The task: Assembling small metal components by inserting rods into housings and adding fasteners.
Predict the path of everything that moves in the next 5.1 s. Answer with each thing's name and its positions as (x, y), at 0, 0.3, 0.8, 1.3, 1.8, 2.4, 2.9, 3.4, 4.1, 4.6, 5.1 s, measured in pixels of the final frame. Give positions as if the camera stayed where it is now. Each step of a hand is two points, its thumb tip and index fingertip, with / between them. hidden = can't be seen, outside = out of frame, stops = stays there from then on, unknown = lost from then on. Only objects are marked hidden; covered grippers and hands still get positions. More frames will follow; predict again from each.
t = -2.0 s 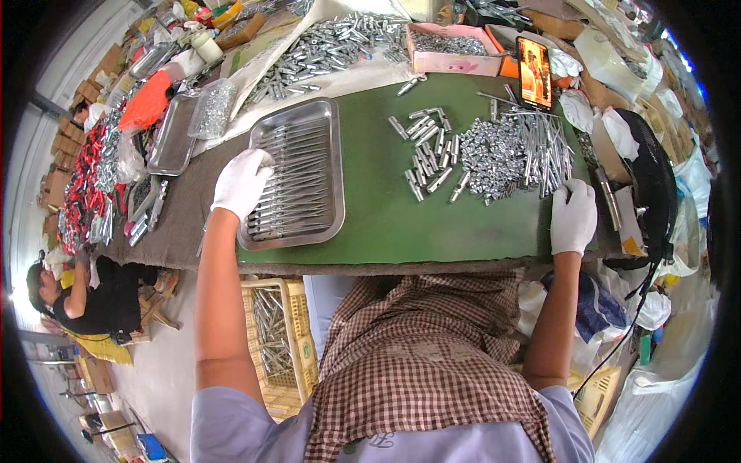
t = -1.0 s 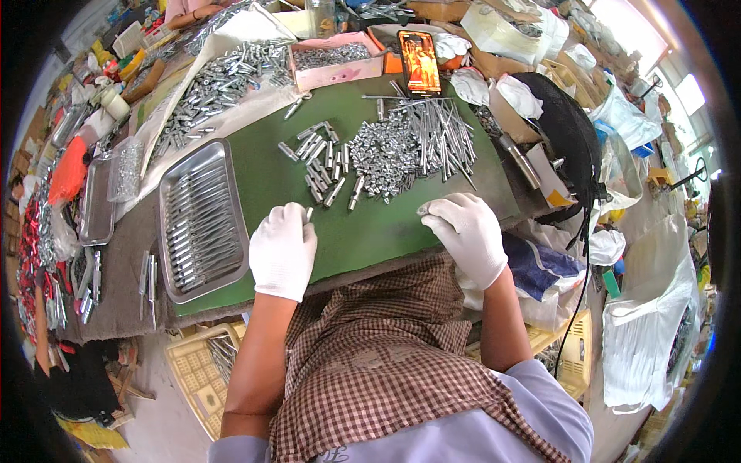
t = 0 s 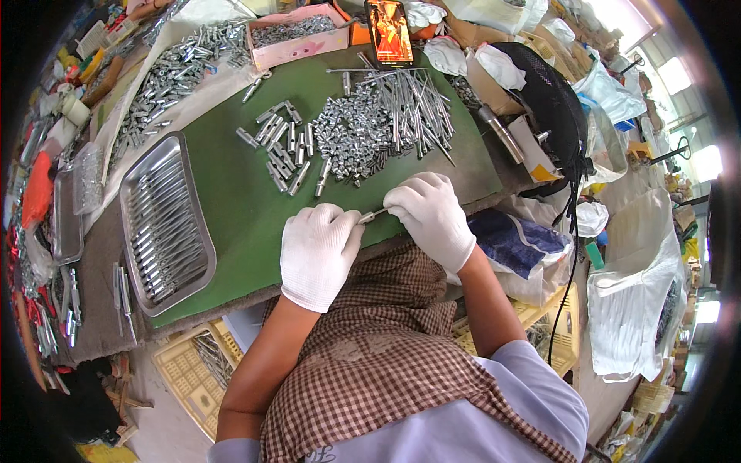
right hand: (393, 211)/(388, 204) (402, 180)/(399, 175) (395, 195)/(387, 188) (379, 217)/(371, 212) (377, 221)/(379, 216) (376, 218)/(376, 215) (387, 214)/(384, 202) (382, 213)/(384, 206) (373, 221)/(369, 213) (398, 207)/(396, 203) (380, 213)/(373, 197)

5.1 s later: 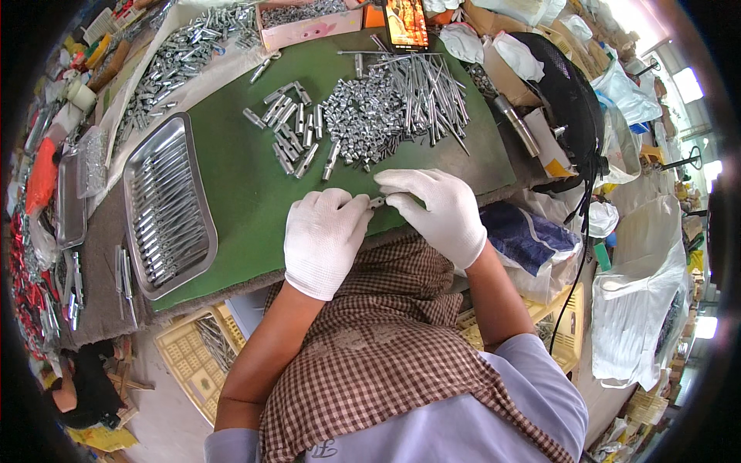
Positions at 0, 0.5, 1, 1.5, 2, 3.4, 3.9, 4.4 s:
cylindrical metal housing: (255, 118) (255, 118) (255, 118) (255, 118) (255, 118) (251, 128) (300, 166) (360, 213)
left hand: (364, 215)/(363, 203) (362, 217)/(361, 205) (362, 217)/(362, 206) (363, 214)/(362, 201) (377, 212)/(376, 201) (239, 127)/(242, 121) (359, 230)/(363, 218) (350, 223)/(350, 213)
right hand: (389, 200)/(383, 183) (384, 207)/(369, 190) (386, 213)/(372, 189) (405, 212)/(387, 188) (437, 165)/(424, 148) (425, 175)/(415, 157) (441, 139)/(436, 130) (438, 99)/(444, 96)

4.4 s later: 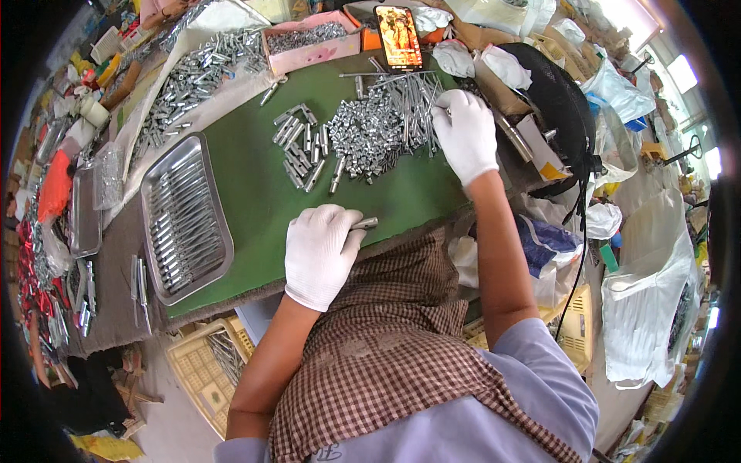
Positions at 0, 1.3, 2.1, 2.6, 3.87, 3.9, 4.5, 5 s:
thin metal rod: (447, 112) (397, 204) (396, 206) hidden hidden hidden hidden hidden
left hand: (357, 234)/(356, 224) (358, 228)/(362, 220) (361, 228)/(362, 220) (356, 232)/(358, 222) (202, 196)/(197, 191) (177, 194)/(173, 191) (257, 194)/(265, 183) (294, 213)/(292, 207)
right hand: (433, 114)/(439, 111) (398, 160)/(400, 157) (397, 203)/(390, 194) (376, 224)/(370, 214) (436, 177)/(424, 157) (435, 176)/(423, 157) (427, 181)/(417, 160) (427, 168)/(423, 154)

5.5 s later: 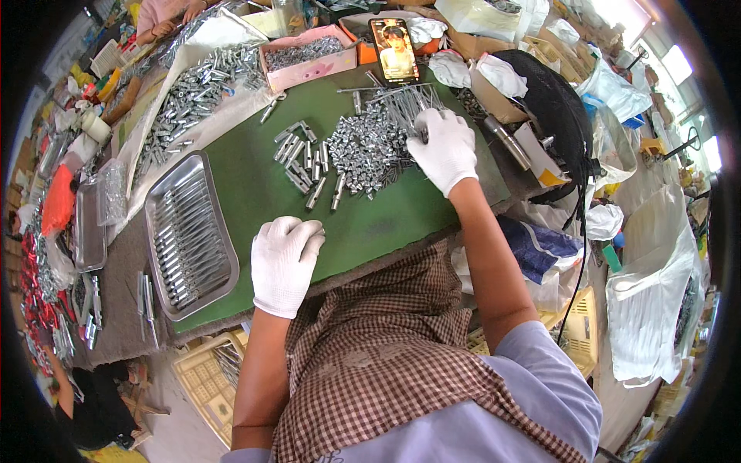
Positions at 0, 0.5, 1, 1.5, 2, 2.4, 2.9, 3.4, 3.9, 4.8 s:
cylindrical metal housing: (321, 233) (318, 233) (373, 228) (368, 231) (361, 229) (347, 305) (396, 283) (592, 271) hidden hidden
thin metal rod: hidden hidden hidden (406, 181) (389, 198) (372, 240) (418, 269) (554, 270) (614, 267) hidden
left hand: (316, 240)/(314, 231) (311, 239)/(314, 227) (369, 241)/(366, 230) (370, 251)/(360, 227) (356, 242)/(355, 228) (339, 316)/(335, 298) (374, 274)/(380, 251) (341, 243)/(348, 225) (343, 241)/(350, 225) (300, 186)/(298, 179)
right hand: (414, 141)/(419, 127) (443, 129)/(446, 124) (458, 136)/(457, 114) (426, 184)/(419, 171) (407, 198)/(405, 192) (389, 251)/(381, 237) (414, 279)/(409, 270) (589, 267)/(585, 272) (612, 264)/(606, 265) (527, 225)/(528, 213)

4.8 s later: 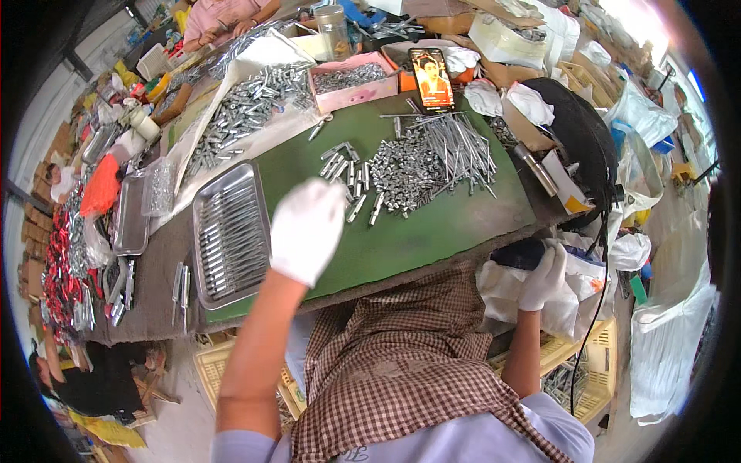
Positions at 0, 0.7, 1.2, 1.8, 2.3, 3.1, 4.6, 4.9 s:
thin metal rod: hidden (429, 242) (420, 244) (428, 239) (431, 237) (426, 239) (409, 248) hidden
cylindrical metal housing: (317, 130) (362, 194) (401, 251) stops
left hand: (338, 203)/(337, 196) (378, 210)/(383, 204) (394, 263)/(393, 250) stops
right hand: (551, 250)/(552, 239) (445, 246)/(441, 237) (436, 243)/(432, 237) (439, 197)/(437, 191) (472, 183)/(467, 178) (425, 202)/(424, 195) (415, 250)/(414, 244) (414, 250)/(414, 246)

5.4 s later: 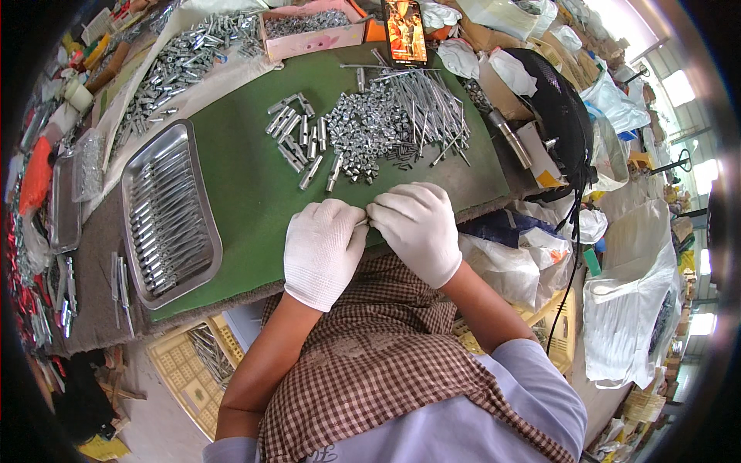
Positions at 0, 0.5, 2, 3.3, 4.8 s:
cylindrical metal housing: (362, 222) hidden (383, 226) hidden hidden
cylindrical metal housing: (311, 172) (311, 172) (311, 172) (309, 168) (376, 214)
left hand: (358, 229)/(358, 220) (359, 225)/(356, 219) (369, 238)/(369, 225) (298, 189)/(292, 175) (363, 226)/(363, 216)
right hand: (380, 222)/(374, 212) (382, 236)/(377, 210) (394, 234)/(399, 226) (411, 196)/(405, 176) (410, 180)/(410, 172)

